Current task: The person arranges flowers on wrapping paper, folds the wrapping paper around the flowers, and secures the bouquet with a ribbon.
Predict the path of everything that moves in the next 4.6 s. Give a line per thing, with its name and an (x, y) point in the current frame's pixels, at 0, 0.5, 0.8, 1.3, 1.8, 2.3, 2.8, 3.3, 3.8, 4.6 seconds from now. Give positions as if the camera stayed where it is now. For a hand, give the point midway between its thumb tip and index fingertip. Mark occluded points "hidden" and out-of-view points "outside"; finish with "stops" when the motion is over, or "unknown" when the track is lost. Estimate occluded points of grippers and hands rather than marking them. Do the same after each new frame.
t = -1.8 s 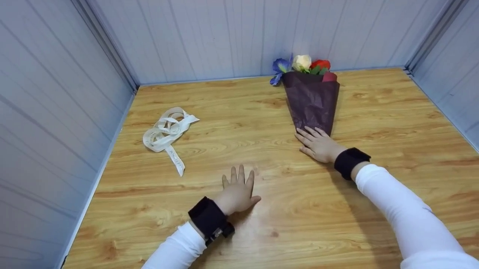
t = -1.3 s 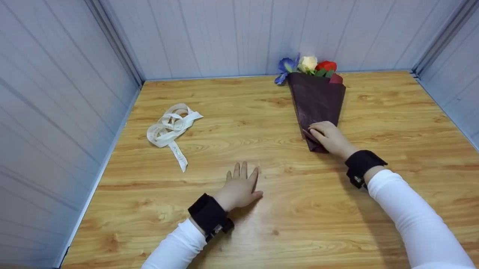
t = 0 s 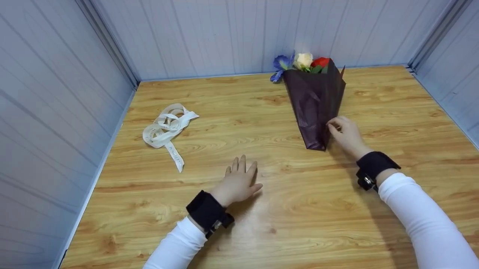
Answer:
white printed ribbon: (168, 129) (168, 129) (168, 129) (168, 129) (168, 129) (168, 129) (169, 127) (173, 132) (212, 142) (249, 145)
right hand: (326, 125) (318, 136) (318, 128) (307, 132) (293, 149) (285, 159) (283, 159) (273, 163) (248, 144) (292, 142)

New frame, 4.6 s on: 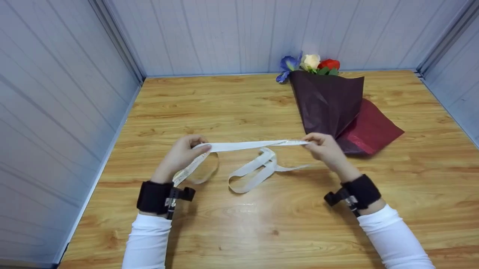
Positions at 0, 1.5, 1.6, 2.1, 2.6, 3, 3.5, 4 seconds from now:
white printed ribbon: (254, 145) (270, 152) (270, 153) (271, 163) stops
left hand: (209, 147) (182, 149) (186, 150) (191, 162) (198, 159) (230, 142) (248, 138) unknown
right hand: (298, 144) (356, 143) (352, 151) (347, 162) (343, 161) (340, 160) (342, 140) unknown

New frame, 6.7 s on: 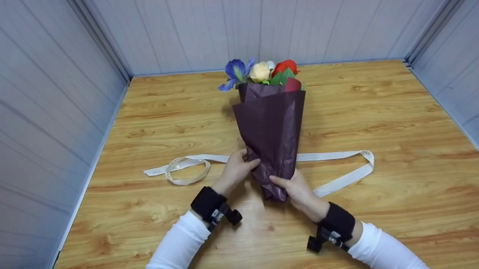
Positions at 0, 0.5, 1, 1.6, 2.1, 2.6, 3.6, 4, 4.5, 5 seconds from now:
flower bouquet in maroon wrapping paper: (270, 126) (268, 139) stops
white printed ribbon: (301, 157) (301, 157) (301, 157) (301, 157) (301, 157) (301, 157) (240, 158) (241, 159) stops
left hand: (257, 158) (255, 171) (257, 162) (267, 175) (258, 174) (257, 172) (217, 161) (201, 156) (213, 162) (198, 171)
right hand: (269, 169) (269, 179) (269, 171) (285, 162) (266, 170) (266, 170) unknown

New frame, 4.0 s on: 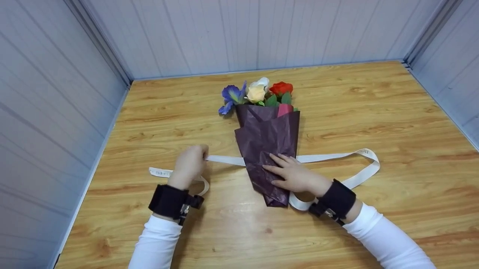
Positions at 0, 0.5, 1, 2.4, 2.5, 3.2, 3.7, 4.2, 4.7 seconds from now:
white printed ribbon: (239, 161) (239, 162) (238, 165) (282, 136) (282, 137) (286, 137) (288, 138) (294, 146) (290, 143)
left hand: (200, 159) (212, 164) (197, 174) (284, 135) (285, 136) (287, 137) (289, 137) (299, 149) (294, 151)

